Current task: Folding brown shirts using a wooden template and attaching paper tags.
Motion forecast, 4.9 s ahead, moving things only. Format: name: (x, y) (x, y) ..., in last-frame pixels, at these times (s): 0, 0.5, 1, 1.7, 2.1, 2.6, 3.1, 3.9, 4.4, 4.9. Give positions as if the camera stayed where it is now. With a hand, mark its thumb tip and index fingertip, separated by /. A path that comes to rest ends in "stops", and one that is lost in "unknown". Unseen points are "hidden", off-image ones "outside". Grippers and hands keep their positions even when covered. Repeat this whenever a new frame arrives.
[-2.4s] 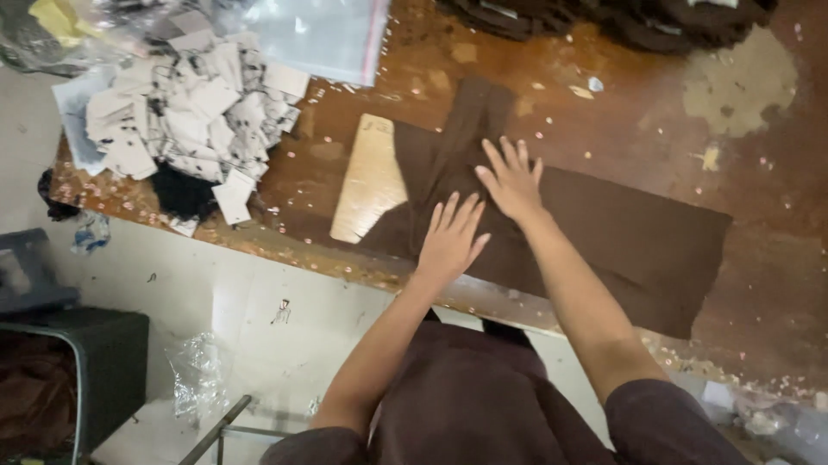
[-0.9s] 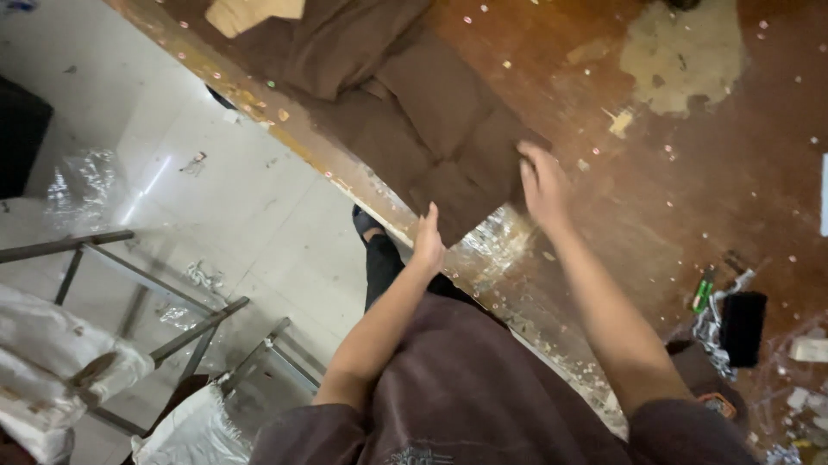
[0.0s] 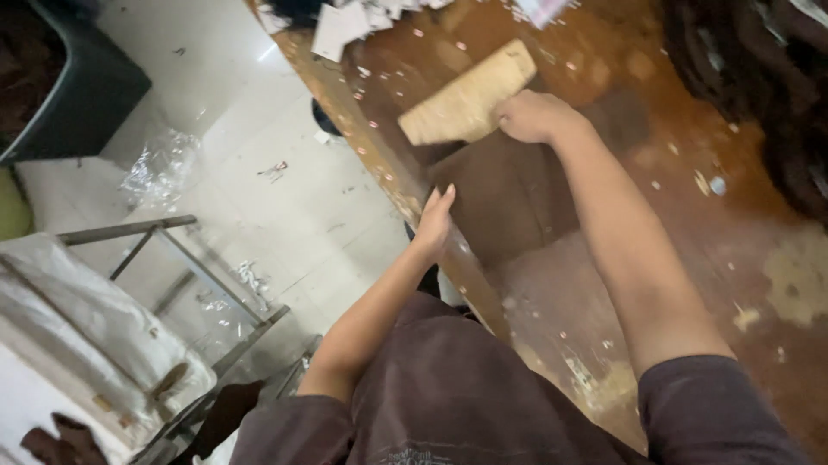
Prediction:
brown shirt: (511, 181) (512, 182) (505, 182) (503, 161) (505, 157) (498, 168) (481, 177) (494, 180) stops
wooden folding template: (466, 97) (467, 89) (519, 269) (551, 251) (634, 303) (682, 246) stops
white paper tag: hidden hidden hidden hidden hidden hidden hidden (501, 92) (534, 277) (532, 371)
left hand: (452, 185)/(437, 191) (425, 155)/(412, 155) (437, 254)/(447, 243) (478, 270)/(471, 264) (481, 253)/(466, 246) (498, 217)/(505, 205) (482, 207)/(500, 188) (487, 223)/(504, 199) (529, 284)/(526, 280) (531, 369)/(508, 368)
right hand: (506, 120)/(496, 126) (552, 113)/(569, 105) (600, 202)/(592, 188) (539, 280)/(537, 284) (666, 377)/(664, 374) (574, 134)/(590, 132) (560, 31)/(583, 14) (498, 64)/(501, 62) (560, 257)/(558, 253) (621, 327)/(617, 328)

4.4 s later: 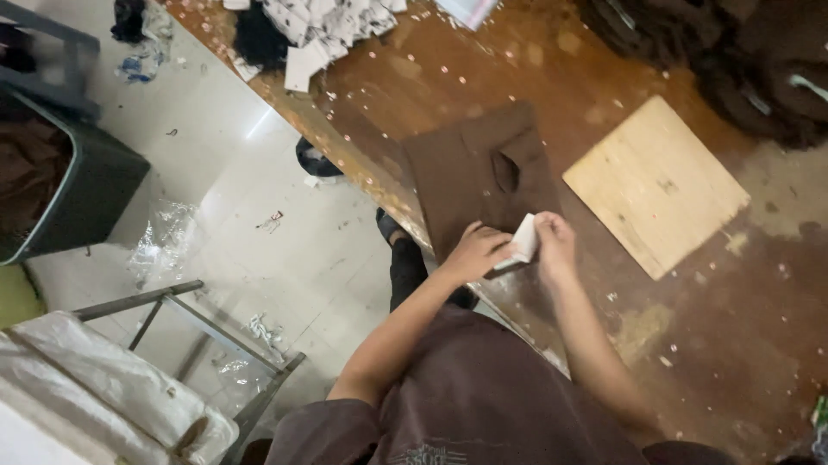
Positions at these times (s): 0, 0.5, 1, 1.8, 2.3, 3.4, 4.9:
brown shirt: (479, 181) (479, 181) (479, 187) (491, 212) stops
white paper tag: (520, 242) (559, 365) (586, 336) hidden hidden (539, 339) (537, 325)
left hand: (514, 244)/(513, 246) (536, 325)/(516, 332) (507, 271)/(505, 268) (505, 247)/(503, 246) (508, 252)/(493, 223) (521, 277)/(532, 256) (517, 268)/(517, 260)
right hand: (539, 219)/(538, 218) (612, 270)/(610, 271) (532, 275)/(530, 274) (515, 293)/(518, 284) (532, 302)/(529, 295) (521, 271)/(522, 265) (537, 273)/(534, 267)

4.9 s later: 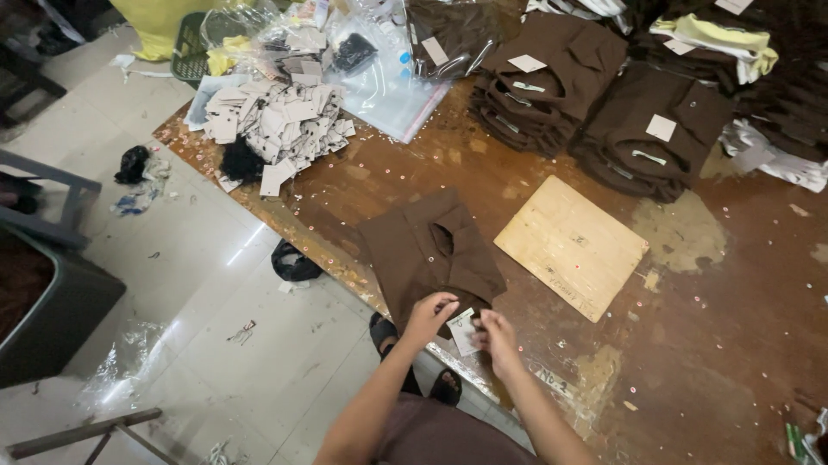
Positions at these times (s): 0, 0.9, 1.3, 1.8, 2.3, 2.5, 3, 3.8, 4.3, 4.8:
brown shirt: (431, 258) (432, 239) (450, 237) (453, 236) (455, 269) (452, 270) (464, 256) (650, 133) (660, 132) (660, 132)
white paper tag: (464, 332) (452, 272) (452, 272) (452, 272) (452, 272) (451, 264) (464, 240) (651, 123) stops
left hand: (457, 305)/(458, 299) (444, 311)/(441, 294) (434, 298)/(440, 282) (437, 300)/(440, 285) (451, 302)/(414, 271) (447, 290)/(397, 258) (470, 257)/(444, 235) (646, 114)/(644, 109) (533, 263)/(542, 243) (494, 386)/(515, 378)
right hand: (481, 315)/(480, 312) (468, 261)/(475, 249) (475, 299)/(485, 271) (470, 312)/(471, 282) (491, 294)/(510, 290) (487, 273)/(507, 278) (506, 241)/(523, 230) (722, 125)/(729, 125) (536, 291)/(552, 278) (501, 383)/(521, 370)

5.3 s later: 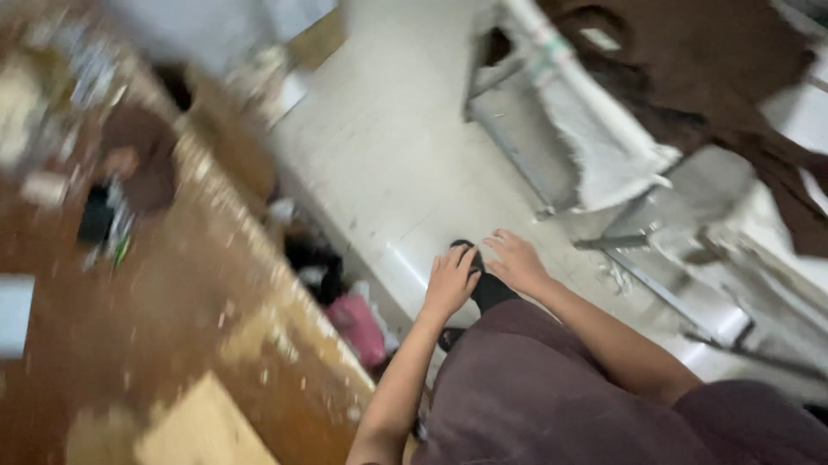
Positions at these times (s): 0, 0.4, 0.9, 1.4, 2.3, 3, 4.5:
brown shirt: (705, 65) (705, 65) outside outside (346, 424) (347, 352) outside
left hand: (476, 270)/(474, 244) (532, 117)/(539, 98) (549, 5)/outside (504, 16)/(507, 13) outside (286, 429)/(288, 410) outside
right hand: (484, 259)/(482, 239) (624, 169)/(634, 156) (661, 65)/(663, 53) (558, 76)/(550, 72) (335, 388)/(326, 385) (327, 225)/(328, 226) (234, 448)/(220, 441)

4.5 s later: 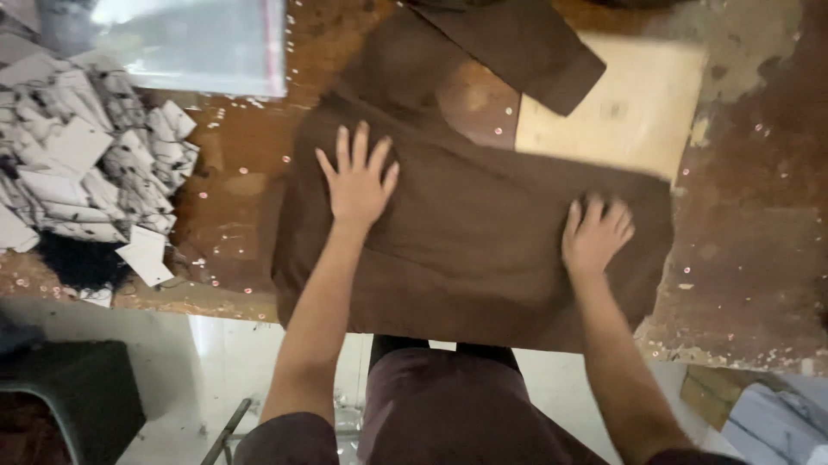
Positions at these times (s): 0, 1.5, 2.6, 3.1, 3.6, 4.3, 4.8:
wooden folding template: (615, 110) (615, 110) (798, 245) (365, 223) (331, 213) (308, 200) (308, 200)
brown shirt: (466, 220) (488, 206) (496, 211) (496, 211) (496, 211) (499, 239) (512, 234)
left hand: (395, 167)/(387, 142) (504, 119)/(491, 92) (510, 149)/(514, 119) (248, 305)/(248, 281) (243, 291)/(229, 271) (323, 394)/(323, 390) (290, 292)/(267, 262)
right hand: (574, 204)/(593, 194) (710, 105)/(747, 68) (791, 261)/(811, 258) (433, 252)/(446, 240) (429, 312)/(441, 294) (546, 367)/(538, 356) (538, 334)/(568, 323)

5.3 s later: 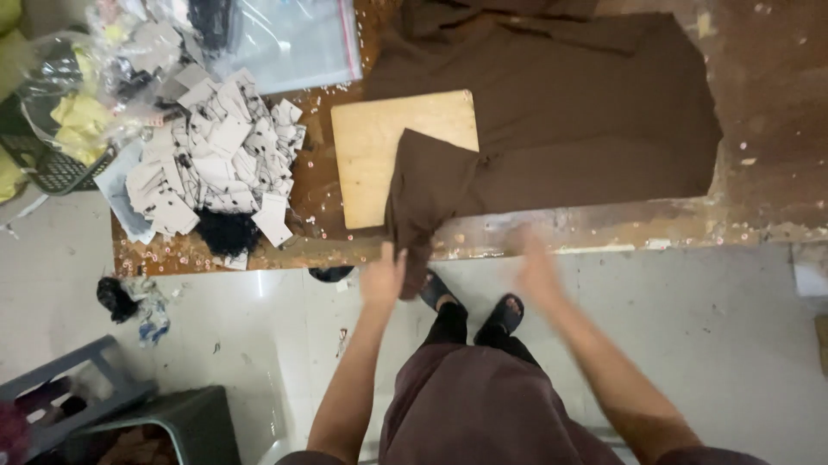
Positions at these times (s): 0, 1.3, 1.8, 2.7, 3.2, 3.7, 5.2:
brown shirt: (550, 116) (547, 108) (557, 137) (543, 135) (539, 144) (554, 147) (534, 156)
left hand: (408, 247)/(394, 249) (420, 41)/(397, 27) (428, 97)/(408, 98) (415, 158)/(414, 154) (428, 147)/(437, 147) (474, 156)/(457, 140) (748, 207)/(719, 164)
right hand: (505, 255)/(508, 230) (632, 31)/(628, 8) (684, 87)/(682, 74) (578, 112)/(569, 106) (469, 26)/outside (439, 106)/(438, 73) (720, 106)/(711, 87)

